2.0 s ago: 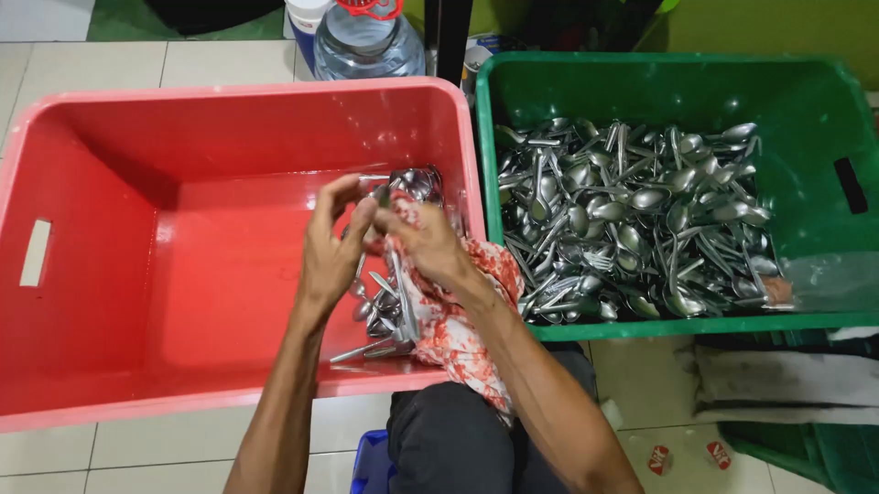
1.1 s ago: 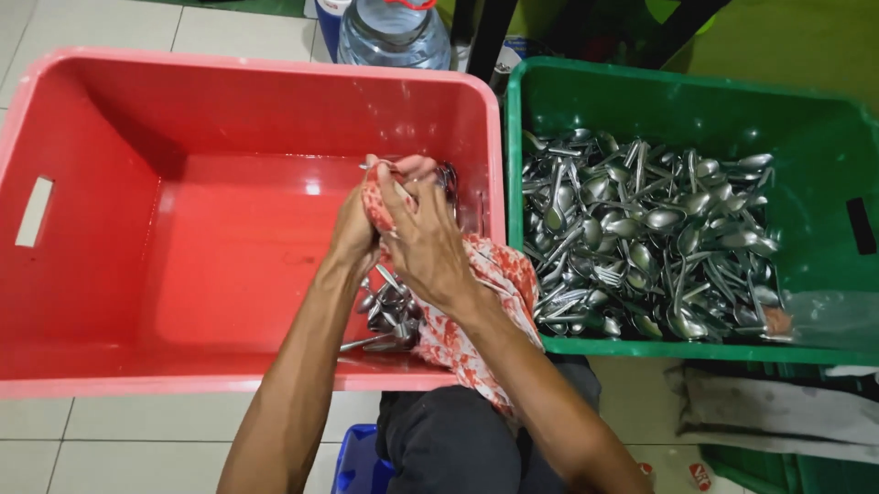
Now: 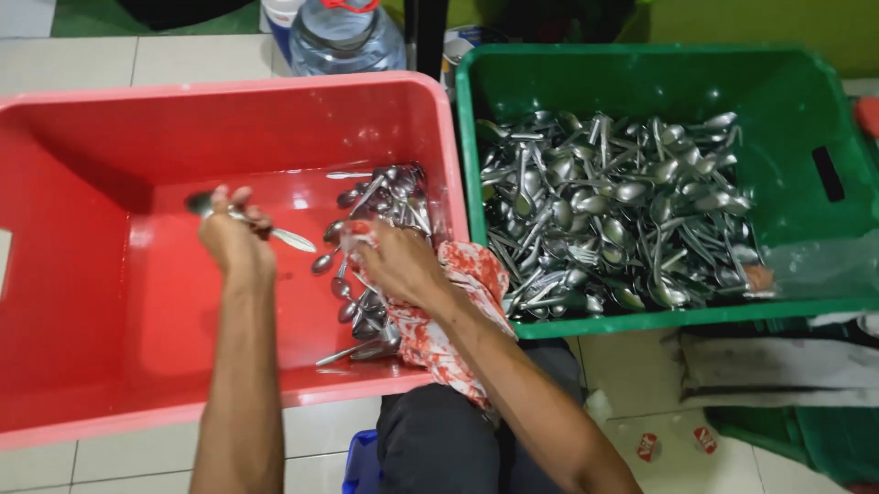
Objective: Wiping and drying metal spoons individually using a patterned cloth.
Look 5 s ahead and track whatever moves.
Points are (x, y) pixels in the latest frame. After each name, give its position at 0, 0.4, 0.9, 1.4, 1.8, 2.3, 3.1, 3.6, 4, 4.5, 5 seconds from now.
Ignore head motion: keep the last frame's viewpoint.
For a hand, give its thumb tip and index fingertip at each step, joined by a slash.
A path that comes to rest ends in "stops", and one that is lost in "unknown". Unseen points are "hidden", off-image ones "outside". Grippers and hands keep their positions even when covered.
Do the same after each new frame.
red and white patterned cloth: (450, 313) (442, 322) (461, 279) (454, 259) (442, 265) (436, 272) (441, 275) (437, 293) (451, 288) (436, 296) (446, 292)
metal spoon: (251, 222) (521, 90) hidden hidden hidden hidden hidden hidden hidden hidden hidden
metal spoon: hidden hidden hidden hidden hidden hidden (278, 203) (320, 207) (338, 225) (334, 221) (354, 235)
left hand: (218, 192)/(225, 184) (414, 152)/(423, 125) (362, 259)/(367, 250) (381, 227)/(380, 231) (389, 238)/(381, 236) (414, 226)/(422, 216) (271, 213)/(284, 232) (307, 227)/(329, 232) (340, 237)/(352, 257) (323, 245)/(335, 249) (348, 253)/(356, 260)
right hand: (355, 260)/(366, 255) (389, 210)/(380, 209) (472, 156)/(478, 153) (480, 158)/(486, 155) (464, 148)/(467, 151) (469, 151)/(492, 175) (457, 148)/(457, 149) (399, 172)/(399, 142) (351, 211)/(337, 193) (397, 183)/(400, 160) (366, 198)/(378, 191)

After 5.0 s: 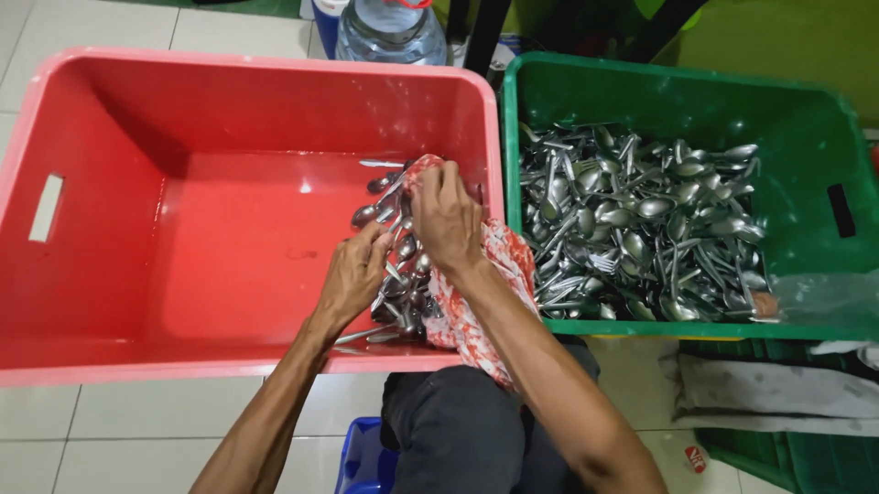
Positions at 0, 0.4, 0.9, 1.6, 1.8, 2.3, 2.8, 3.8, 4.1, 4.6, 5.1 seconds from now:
red and white patterned cloth: (478, 288) (482, 286) (483, 284) (458, 285) (461, 293) (471, 296) (467, 291) (474, 301) (472, 305) (474, 312) (478, 287)
metal spoon: (396, 222) (389, 215) (389, 213) (373, 183) (402, 189) (419, 164) (449, 168) (396, 196) (360, 213) (329, 221) (395, 241)
left hand: (387, 239)/(393, 248) (381, 236)/(390, 245) (381, 232)/(379, 232) (364, 209)/(372, 218) (397, 198)/(404, 213) (415, 184)/(419, 199) (449, 210)/(453, 221) (395, 149)/(421, 177) (321, 152)/(342, 172) (267, 158)/(304, 147) (378, 149)/(420, 155)
right hand: (412, 189)/(425, 183) (415, 191)/(421, 188) (404, 193)/(397, 187) (441, 174)/(428, 181) (429, 176)/(420, 185) (437, 185)/(423, 192) (448, 164)/(443, 171) (393, 214)/(398, 232) (385, 243)/(388, 256) (366, 273)/(370, 291) (396, 198)/(390, 170)

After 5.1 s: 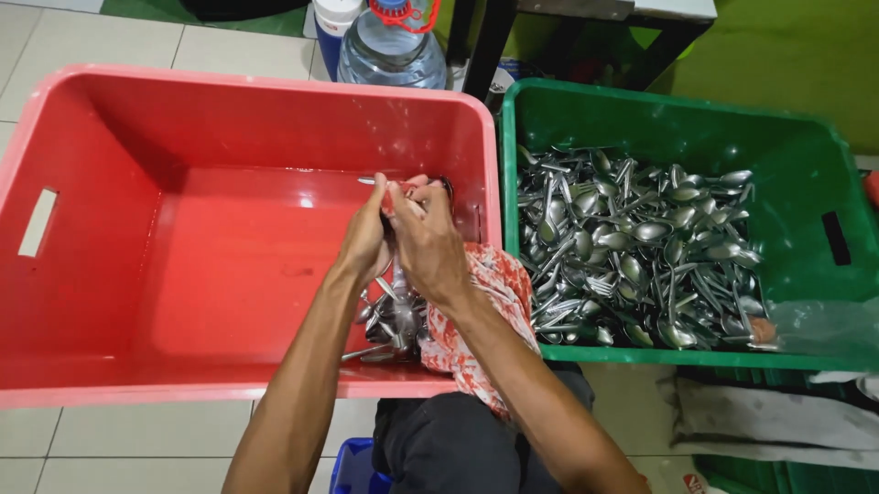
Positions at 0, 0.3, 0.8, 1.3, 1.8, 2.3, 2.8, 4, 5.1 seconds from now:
red and white patterned cloth: (478, 309) (484, 309) (482, 325) (488, 315) (471, 319) (471, 323) (467, 338) (488, 309) (492, 303)
metal spoon: (396, 261) (381, 234) (385, 165) (460, 140) (446, 159) (368, 184) (336, 217) (332, 213) (379, 198)
left hand: (379, 170)/(421, 176) (346, 180)/(380, 176) (304, 180)/(352, 178) (466, 272)/(442, 247) (419, 231)/(459, 237) (374, 170)/(370, 170) (302, 159)/(286, 142) (282, 138)/(287, 142) (337, 161)/(369, 163)
right hand: (397, 219)/(391, 191) (379, 263)/(358, 235) (412, 215)/(406, 233) (463, 190)/(456, 210) (456, 196)/(438, 207) (406, 216)/(397, 212) (381, 256)/(365, 265) (380, 265)/(358, 239) (397, 224)/(390, 214)

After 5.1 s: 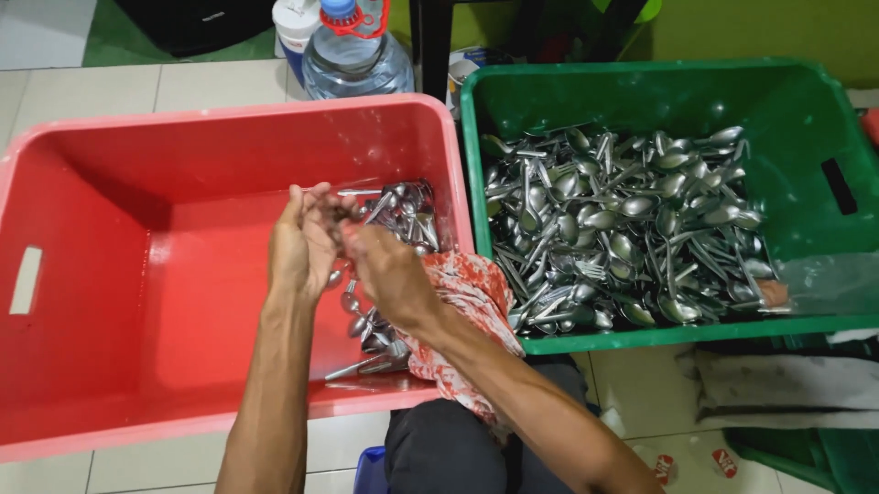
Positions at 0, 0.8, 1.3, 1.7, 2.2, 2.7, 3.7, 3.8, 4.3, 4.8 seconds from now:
red and white patterned cloth: (460, 309) (455, 322) (459, 318) (435, 291) (468, 301) (464, 290) (459, 295) (461, 295) (454, 302) (452, 299)
metal spoon: (336, 220) (362, 256) (360, 149) hidden hidden hidden hidden hidden hidden hidden
left hand: (293, 189)/(326, 185) (350, 232)/(380, 261) (261, 105)/(302, 106) (337, 222)/(340, 214) (378, 285)/(375, 265) (431, 276)/(410, 272) (366, 282)/(361, 287) (341, 261)/(331, 253) (328, 300)/(324, 296) (324, 247)/(330, 246)
right hand: (352, 244)/(345, 234) (368, 236)/(357, 207) (365, 233)/(360, 218) (459, 190)/(447, 190) (497, 205)/(502, 225) (486, 179)/(474, 189) (505, 188)/(494, 192) (496, 168)/(483, 181) (464, 185)/(464, 172) (458, 187)/(470, 177)

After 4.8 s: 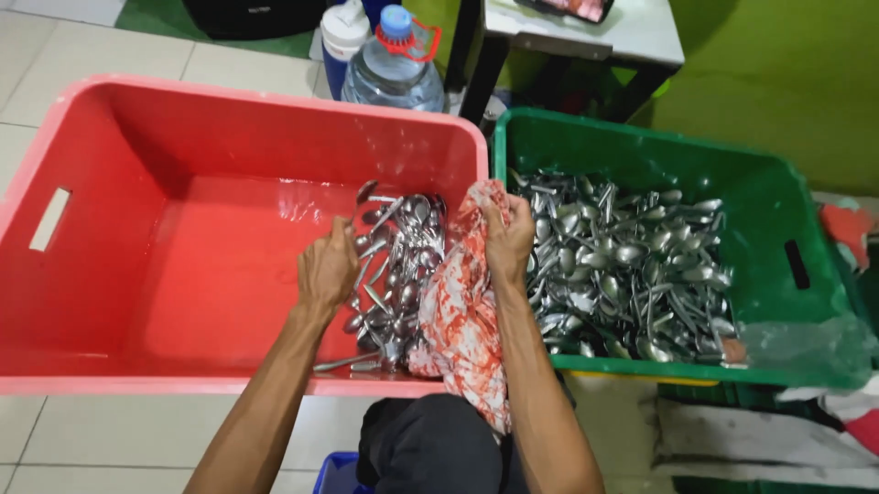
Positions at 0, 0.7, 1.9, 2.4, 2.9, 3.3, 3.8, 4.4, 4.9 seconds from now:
red and white patterned cloth: (460, 305) (456, 309) (450, 312) (462, 326) (450, 323) (449, 307) (455, 308) (448, 308) (449, 295)
small metal spoon: (357, 209) (369, 218) (378, 219) (376, 229) (364, 209) (358, 190) (375, 195) (373, 212) (370, 206)
left hand: (350, 234)/(352, 235) (365, 241)/(363, 243) (369, 242)/(366, 246) (363, 246)/(360, 250) (358, 227)/(363, 232) (350, 206)/(357, 214) (355, 215)/(360, 226) (356, 219)/(364, 234) (358, 217)/(367, 231)
right hand: (486, 203)/(497, 197) (452, 229)/(454, 199) (430, 225)/(429, 210) (423, 237)/(421, 223) (424, 229)/(426, 216) (421, 188)/(423, 176) (377, 212)/(374, 203) (404, 203)/(407, 194) (395, 187)/(386, 172)

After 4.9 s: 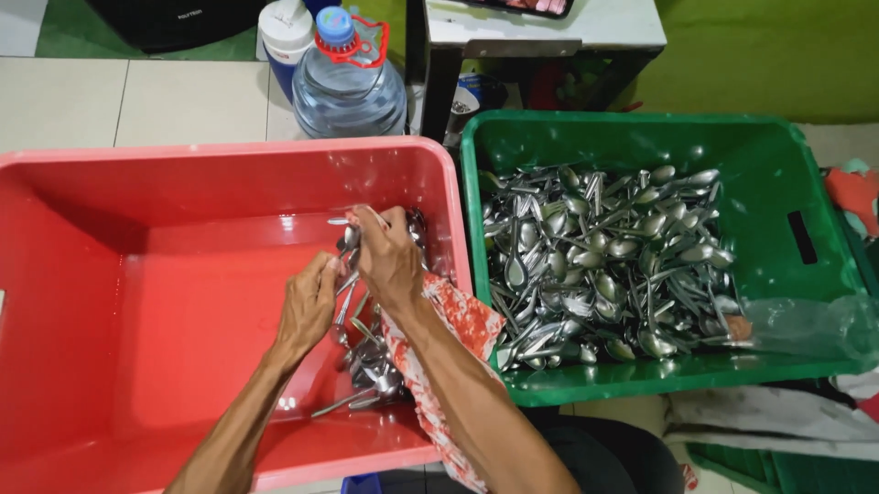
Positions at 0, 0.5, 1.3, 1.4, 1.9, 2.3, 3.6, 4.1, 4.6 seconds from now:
red and white patterned cloth: (442, 336) (439, 342) (430, 353) (429, 353) (434, 340) (435, 350) (421, 344) (433, 347) (419, 347)
small metal spoon: (345, 251) (352, 258) (326, 299) (325, 298) (296, 256) (279, 261) (284, 263) (337, 212) (351, 203)
left hand: (334, 262)/(347, 275) (341, 269)/(345, 278) (326, 239)/(351, 224) (320, 239)/(344, 226) (275, 236)/(294, 226) (229, 230)/(252, 223) (254, 224)/(273, 225) (336, 233)/(356, 234) (361, 263)/(371, 296)
right hand: (367, 228)/(355, 213) (374, 228)/(367, 217) (324, 265)/(330, 283) (321, 264)/(328, 281) (301, 298)/(288, 275) (307, 288)/(309, 288) (299, 297)/(298, 288) (351, 238)/(347, 232) (356, 232)/(351, 230)

